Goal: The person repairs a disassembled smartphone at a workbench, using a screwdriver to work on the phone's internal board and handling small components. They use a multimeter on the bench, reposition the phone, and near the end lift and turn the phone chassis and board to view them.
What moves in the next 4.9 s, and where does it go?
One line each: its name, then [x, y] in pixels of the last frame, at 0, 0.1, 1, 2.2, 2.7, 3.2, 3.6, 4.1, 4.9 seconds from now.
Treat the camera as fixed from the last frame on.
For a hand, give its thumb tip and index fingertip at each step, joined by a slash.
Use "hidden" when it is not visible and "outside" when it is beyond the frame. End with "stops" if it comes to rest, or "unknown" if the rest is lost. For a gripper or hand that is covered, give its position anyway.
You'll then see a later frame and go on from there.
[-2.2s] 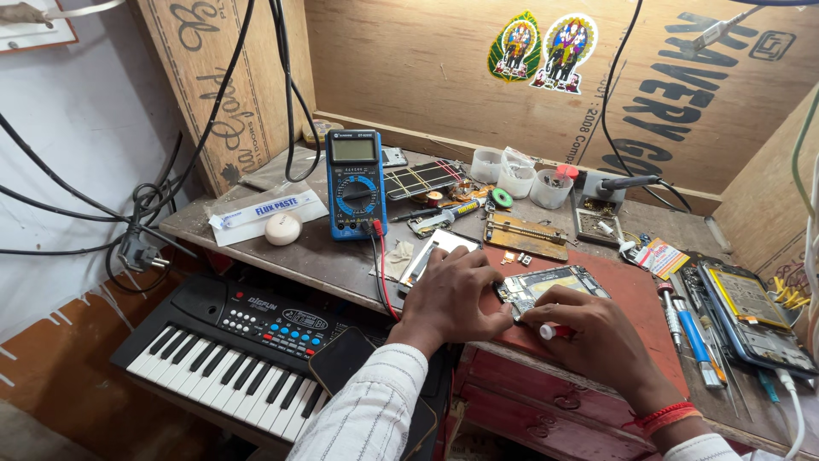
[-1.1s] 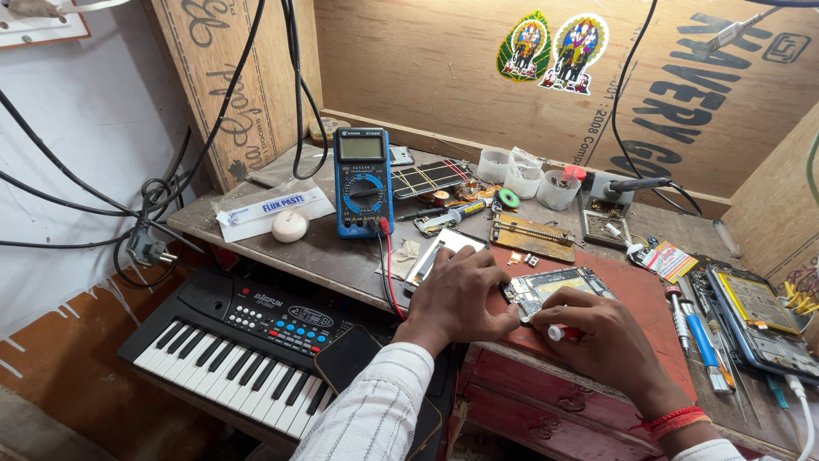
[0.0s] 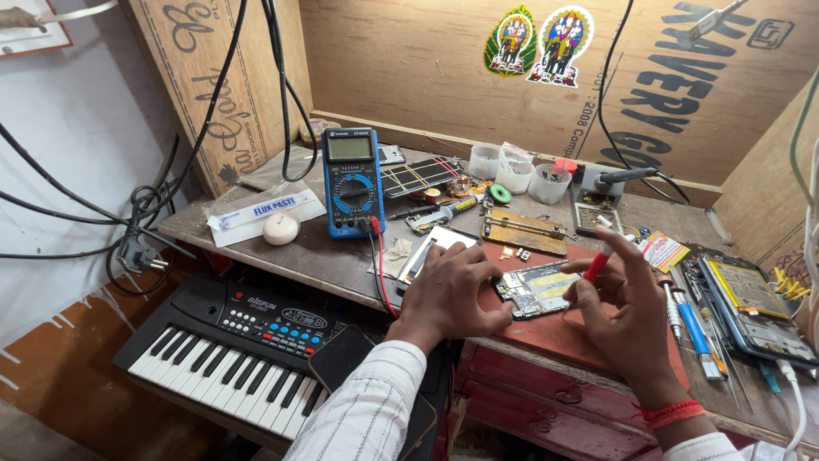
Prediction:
red-handled screwdriver: [592, 271] [599, 259] [594, 294] [643, 337] [665, 351] [675, 366] [689, 370] [693, 381] [673, 380]
opened smartphone chassis with board: [543, 289] [544, 286] [575, 317] [633, 349] [650, 361] [660, 372] [674, 379] [676, 385] [661, 384]
left hand: [508, 311]/[491, 287] [509, 309]/[491, 284] [540, 344]/[520, 309] [597, 373]/[573, 339] [615, 388]/[589, 352] [628, 400]/[600, 364] [639, 403]/[610, 364] [649, 413]/[620, 372] [626, 410]/[601, 371]
right hand: [583, 284]/[608, 231] [584, 271]/[623, 222] [581, 307]/[610, 261] [634, 354]/[657, 303] [650, 363]/[676, 318] [660, 381]/[693, 337] [665, 382]/[701, 334] [673, 400]/[713, 357] [654, 398]/[685, 356]

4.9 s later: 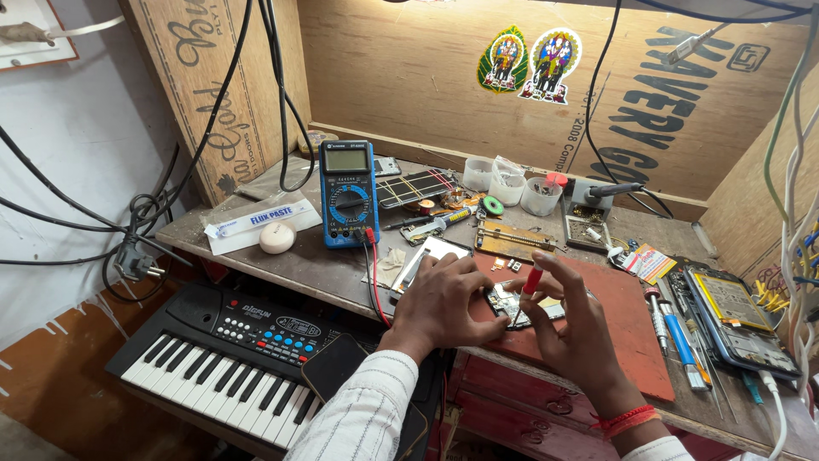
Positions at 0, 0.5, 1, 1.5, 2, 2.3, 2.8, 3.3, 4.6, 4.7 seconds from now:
red-handled screwdriver: [531, 284] [535, 286] [567, 306] [582, 323] [589, 313] [616, 318] [648, 311] [605, 327] [598, 301] [596, 301]
opened smartphone chassis with board: [534, 300] [536, 302] [565, 319] [579, 331] [584, 323] [609, 330] [606, 339] [588, 338] [587, 309] [586, 309]
left hand: [500, 324]/[484, 293] [503, 328]/[485, 296] [537, 343]/[516, 308] [549, 353]/[528, 318] [557, 345]/[535, 314] [578, 354]/[557, 322] [576, 363]/[552, 330] [569, 371]/[543, 327] [560, 331]/[542, 302] [559, 331]/[540, 304]
right hand: [519, 307]/[536, 258] [520, 308]/[541, 257] [556, 325]/[574, 279] [571, 338]/[589, 295] [570, 331]/[599, 287] [597, 334]/[619, 290] [626, 319]/[660, 285] [595, 328]/[593, 309] [588, 303]/[586, 282] [587, 303]/[584, 283]

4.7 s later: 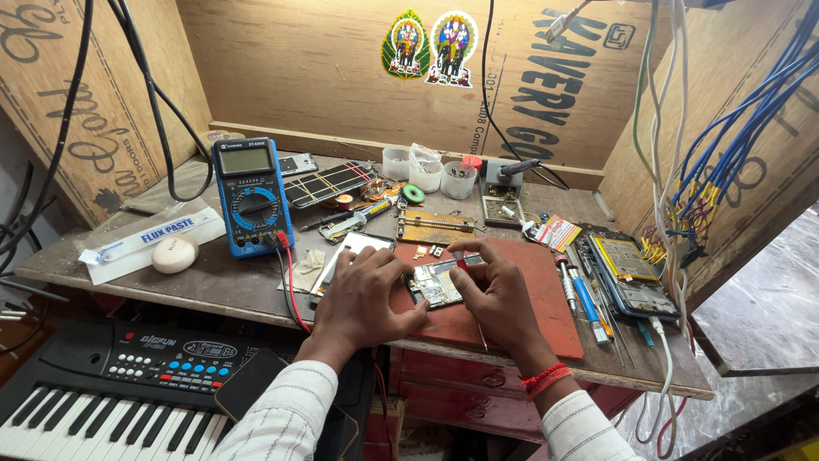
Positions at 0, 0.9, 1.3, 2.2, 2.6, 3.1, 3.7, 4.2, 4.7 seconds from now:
red-handled screwdriver: [463, 269] [479, 279] [501, 274] [598, 359] [598, 357] [569, 352] [589, 330] [557, 299] [549, 289]
opened smartphone chassis with board: [453, 279] [469, 292] [468, 290] [455, 278] [452, 278] [448, 278] [441, 279] [434, 281] [426, 280]
red rubber work mat: [461, 321] [461, 321] [461, 321] [476, 311] [472, 310] [465, 309] stops
left hand: [425, 309]/[405, 281] [440, 319]/[421, 292] [438, 315]/[420, 289] [414, 304]/[400, 278] [411, 306]/[396, 279] [406, 306]/[391, 278] [400, 307]/[385, 280] [393, 307]/[377, 284] [388, 304]/[371, 281]
right hand: [453, 273]/[450, 250] [469, 282]/[467, 261] [493, 279]/[503, 245] [561, 354]/[577, 346] [560, 345]/[570, 333] [541, 331]/[546, 306] [562, 326]/[568, 317] [548, 307]/[552, 299] [543, 299]/[541, 290]

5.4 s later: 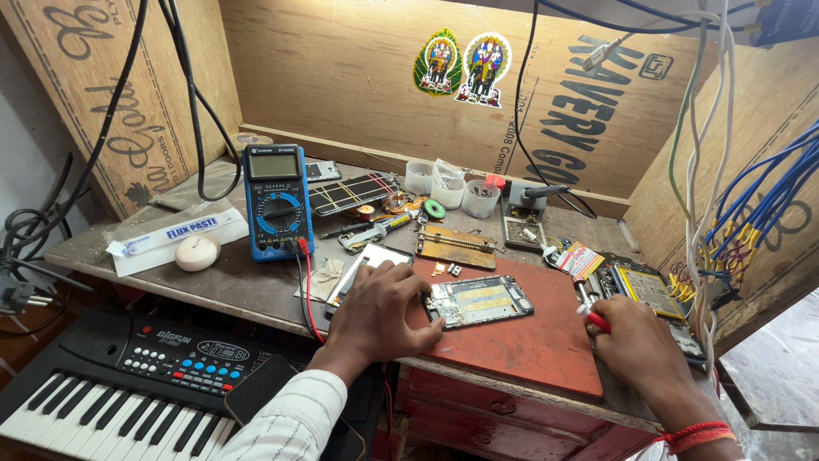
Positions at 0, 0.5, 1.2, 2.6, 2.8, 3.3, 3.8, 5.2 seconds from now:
red-handled screwdriver: [598, 321] [606, 321] [591, 324] [552, 334] [548, 334] [527, 335] [521, 343] [446, 297]
opened smartphone chassis with board: [477, 301] [477, 302] [475, 303] [474, 307] [472, 307] [464, 308] [460, 308] [437, 308]
left hand: [438, 325]/[419, 299] [437, 324]/[418, 300] [434, 324]/[417, 301] [435, 333]/[417, 308] [435, 335]/[416, 308] [428, 333]/[409, 309] [424, 332]/[405, 309] [397, 326]/[396, 273]
right hand: [596, 326]/[593, 317] [590, 331]/[590, 323] [596, 329]/[594, 324] [529, 336]/[543, 330] [532, 334]/[545, 331] [500, 338]/[511, 335] [495, 344]/[504, 334] [437, 303]/[432, 290]

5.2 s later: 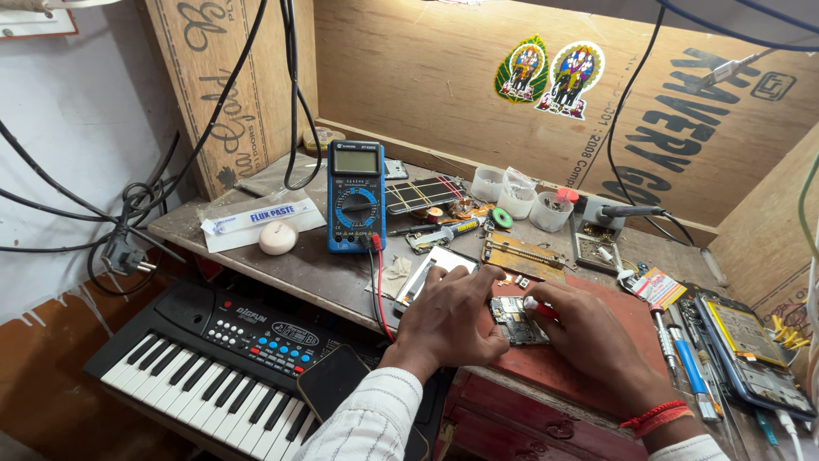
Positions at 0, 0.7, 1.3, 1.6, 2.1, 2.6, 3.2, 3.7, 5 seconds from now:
red-handled screwdriver: [545, 310] [546, 314] [549, 319] [559, 287] [596, 250] [568, 270] [569, 273] [562, 272] [560, 273]
left hand: [498, 335]/[501, 279] [495, 338]/[493, 282] [495, 337]/[493, 284] [495, 338]/[493, 285] [499, 333]/[496, 283] [515, 351]/[504, 282] stops
right hand: [534, 316]/[529, 300] [541, 325]/[533, 310] [546, 330]/[532, 310] [563, 297]/[552, 282] [589, 253]/[611, 218] [561, 274]/[586, 246] [564, 274]/[587, 248] [553, 285]/[574, 248] [542, 289]/[576, 246]

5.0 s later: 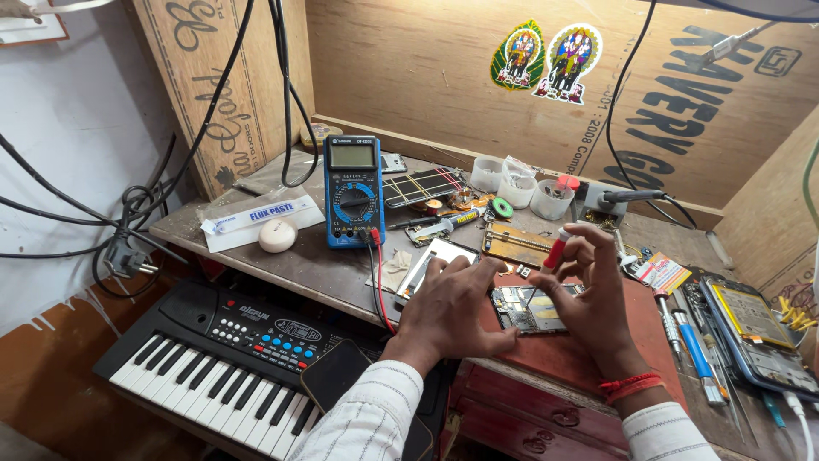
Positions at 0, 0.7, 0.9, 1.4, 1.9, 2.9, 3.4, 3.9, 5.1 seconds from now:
red-handled screwdriver: [553, 257] [555, 260] [556, 261] [556, 262] [557, 264] [593, 261] [577, 280] hidden [611, 292]
left hand: [511, 337]/[498, 275] [518, 339]/[509, 273] [517, 340]/[508, 272] [516, 341]/[507, 272] [516, 340]/[506, 273] [515, 339]/[504, 274] [515, 340]/[505, 277] [517, 342]/[507, 276] [493, 318]/[505, 271]
right hand: [535, 275]/[568, 230] [542, 279]/[568, 234] [542, 280]/[567, 234] [538, 278]/[566, 236] [538, 278]/[569, 239] [605, 273]/[591, 251] [561, 273]/[549, 257] [541, 286]/[528, 277] [522, 323]/[513, 308]

